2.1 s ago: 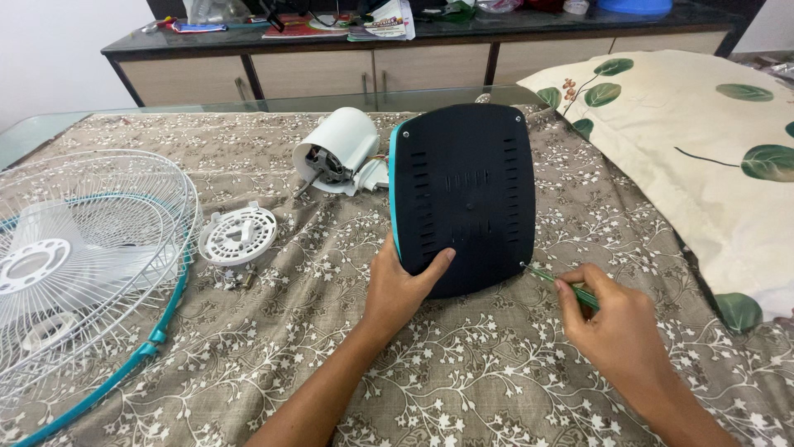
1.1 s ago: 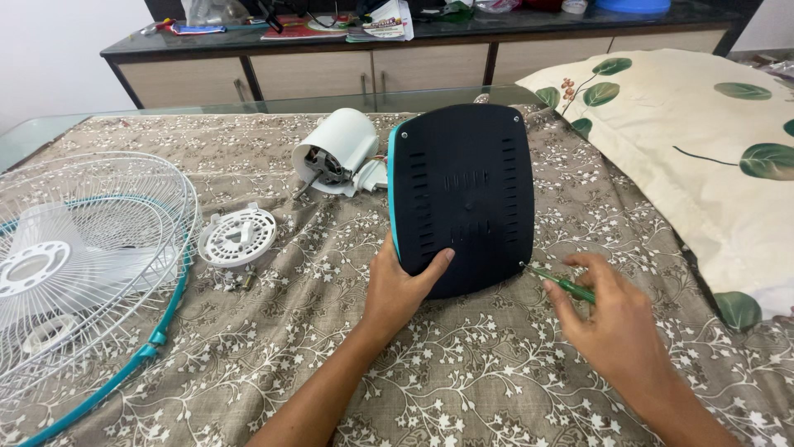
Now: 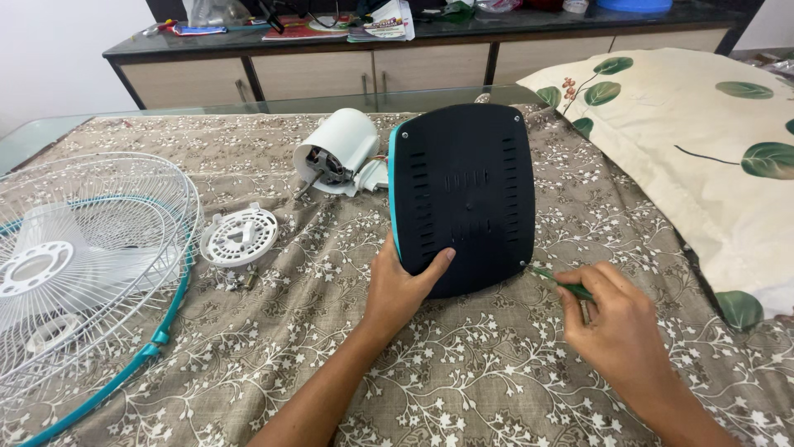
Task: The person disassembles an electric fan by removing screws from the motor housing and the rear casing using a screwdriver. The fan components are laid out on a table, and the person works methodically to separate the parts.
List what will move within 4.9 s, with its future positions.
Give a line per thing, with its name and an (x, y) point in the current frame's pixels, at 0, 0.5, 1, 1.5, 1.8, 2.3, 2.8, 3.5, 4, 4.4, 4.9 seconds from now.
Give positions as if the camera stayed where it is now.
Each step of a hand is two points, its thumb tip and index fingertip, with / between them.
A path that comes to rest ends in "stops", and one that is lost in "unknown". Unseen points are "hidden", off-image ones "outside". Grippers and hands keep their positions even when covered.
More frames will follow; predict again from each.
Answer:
right hand: (560, 297)/(556, 280) (562, 289)/(562, 280) (564, 296)/(555, 274) (557, 288)/(570, 260) (569, 290)/(571, 284) (564, 295)/(560, 281) (565, 285)/(572, 283) (561, 294)/(557, 276) (565, 285)/(569, 284) (561, 293)/(560, 278) (566, 280)/(576, 278)

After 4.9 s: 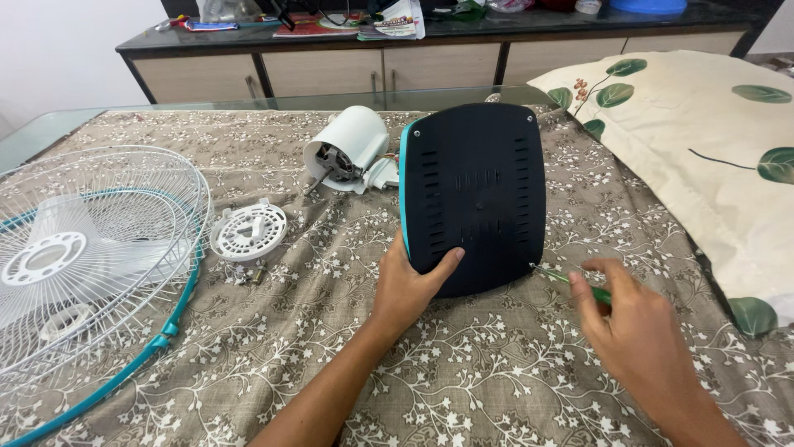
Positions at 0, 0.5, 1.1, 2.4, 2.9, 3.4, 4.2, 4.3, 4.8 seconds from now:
green-handled screwdriver: (576, 286) (574, 285) (575, 284) (580, 288) (565, 264) (553, 277) (667, 250) (664, 252) (638, 241)
right hand: (574, 281)/(584, 279) (568, 293)/(568, 273) (555, 290)/(579, 263) (580, 301)/(578, 290) (533, 266)/(543, 257) (534, 279)/(536, 267) (643, 264)/(657, 254) (647, 266)/(655, 257) (603, 242)/(624, 229)

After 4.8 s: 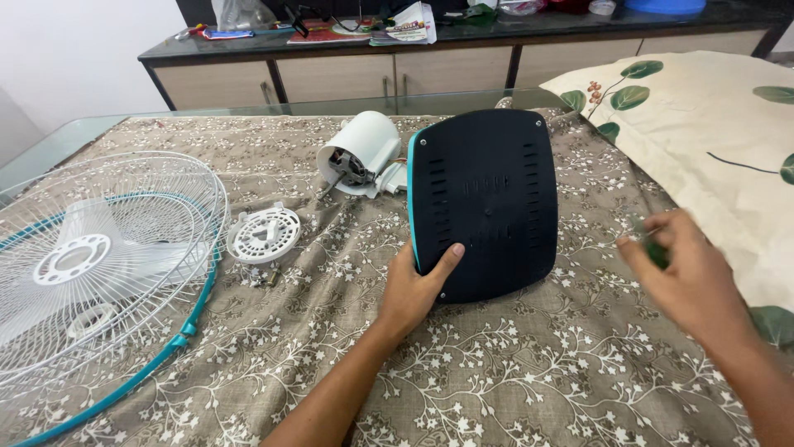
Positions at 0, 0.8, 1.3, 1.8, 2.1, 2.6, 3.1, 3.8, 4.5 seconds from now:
green-handled screwdriver: (651, 245) (470, 327) (471, 328) (451, 309) (451, 307) (451, 306) (466, 311) (460, 312) (451, 309)
right hand: (615, 245)/(637, 233) (470, 338)/(476, 326) (462, 333)/(465, 324) (451, 324)/(458, 316) (448, 325)/(455, 307) (451, 323)/(457, 302) (457, 315)/(463, 308) (447, 318)/(457, 289) (447, 318)/(460, 311)

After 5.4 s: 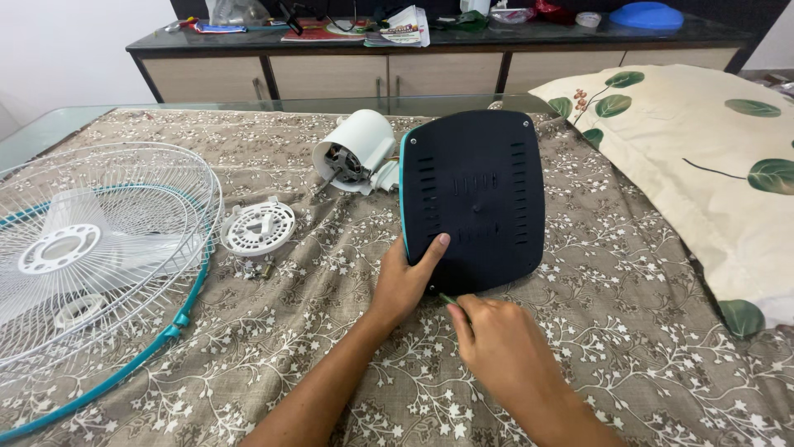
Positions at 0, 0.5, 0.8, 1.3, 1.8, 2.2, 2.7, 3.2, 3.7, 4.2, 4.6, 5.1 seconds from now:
right hand: (451, 309)/(460, 309) (447, 317)/(446, 295) (445, 307)/(467, 303) (454, 307)/(471, 309) (442, 321)/(453, 302) (451, 309)/(473, 311) (457, 314)/(461, 294) (462, 300)/(476, 305) (452, 311)/(453, 296) (445, 308)/(464, 282) (457, 316)/(464, 302) (463, 323)/(448, 306)

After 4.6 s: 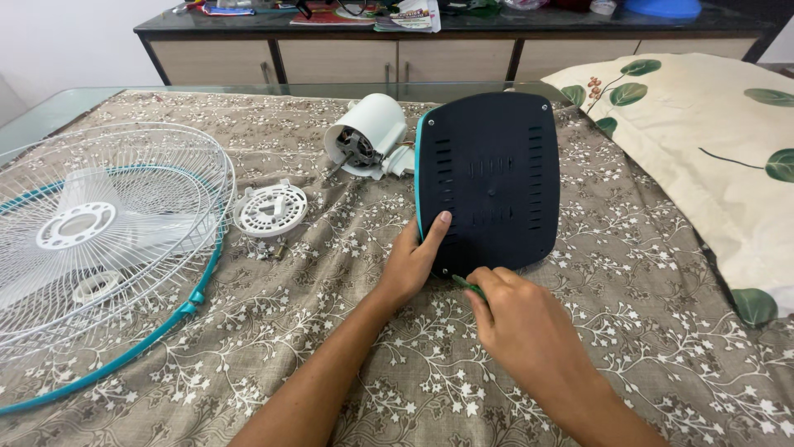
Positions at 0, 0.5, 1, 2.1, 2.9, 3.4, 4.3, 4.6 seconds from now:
green-handled screwdriver: (471, 287) (462, 281) (473, 284) (470, 286) (462, 282) (459, 292) (673, 221) (671, 227)
right hand: (470, 295)/(476, 281) (474, 302)/(460, 285) (469, 284)/(474, 260) (464, 296)/(476, 276) (447, 282)/(460, 263) (450, 287)/(449, 267) (654, 230)/(662, 228) (651, 229)/(667, 240)

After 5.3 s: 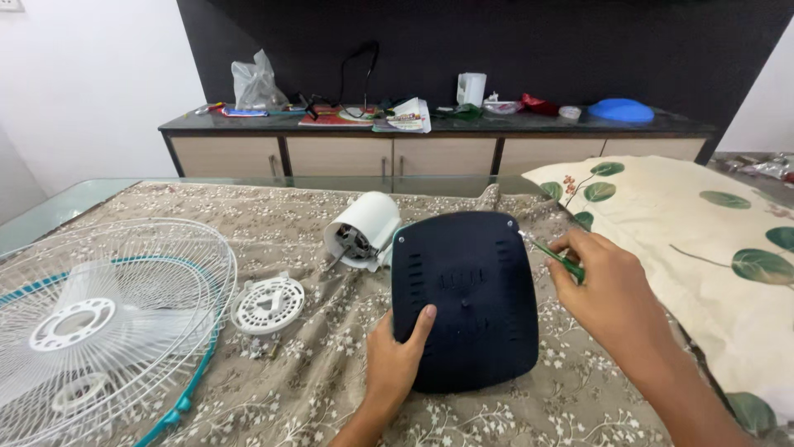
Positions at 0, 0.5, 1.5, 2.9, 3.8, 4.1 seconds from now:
green-handled screwdriver: (561, 260) (554, 241) (558, 241) (554, 241) (565, 234) (566, 234)
small silver screw: (510, 223) (511, 227) (513, 229) (515, 229) (526, 229) (524, 227)
left hand: (431, 308)/(423, 318) (428, 315)/(424, 313) (428, 316)/(425, 319) (433, 316)/(428, 317) (449, 315)/(438, 312) (448, 314)/(439, 314)
right hand: (554, 263)/(557, 250) (553, 250)/(550, 237) (549, 249)/(545, 230) (550, 250)/(546, 235) (556, 245)/(549, 226) (547, 237)/(554, 227)

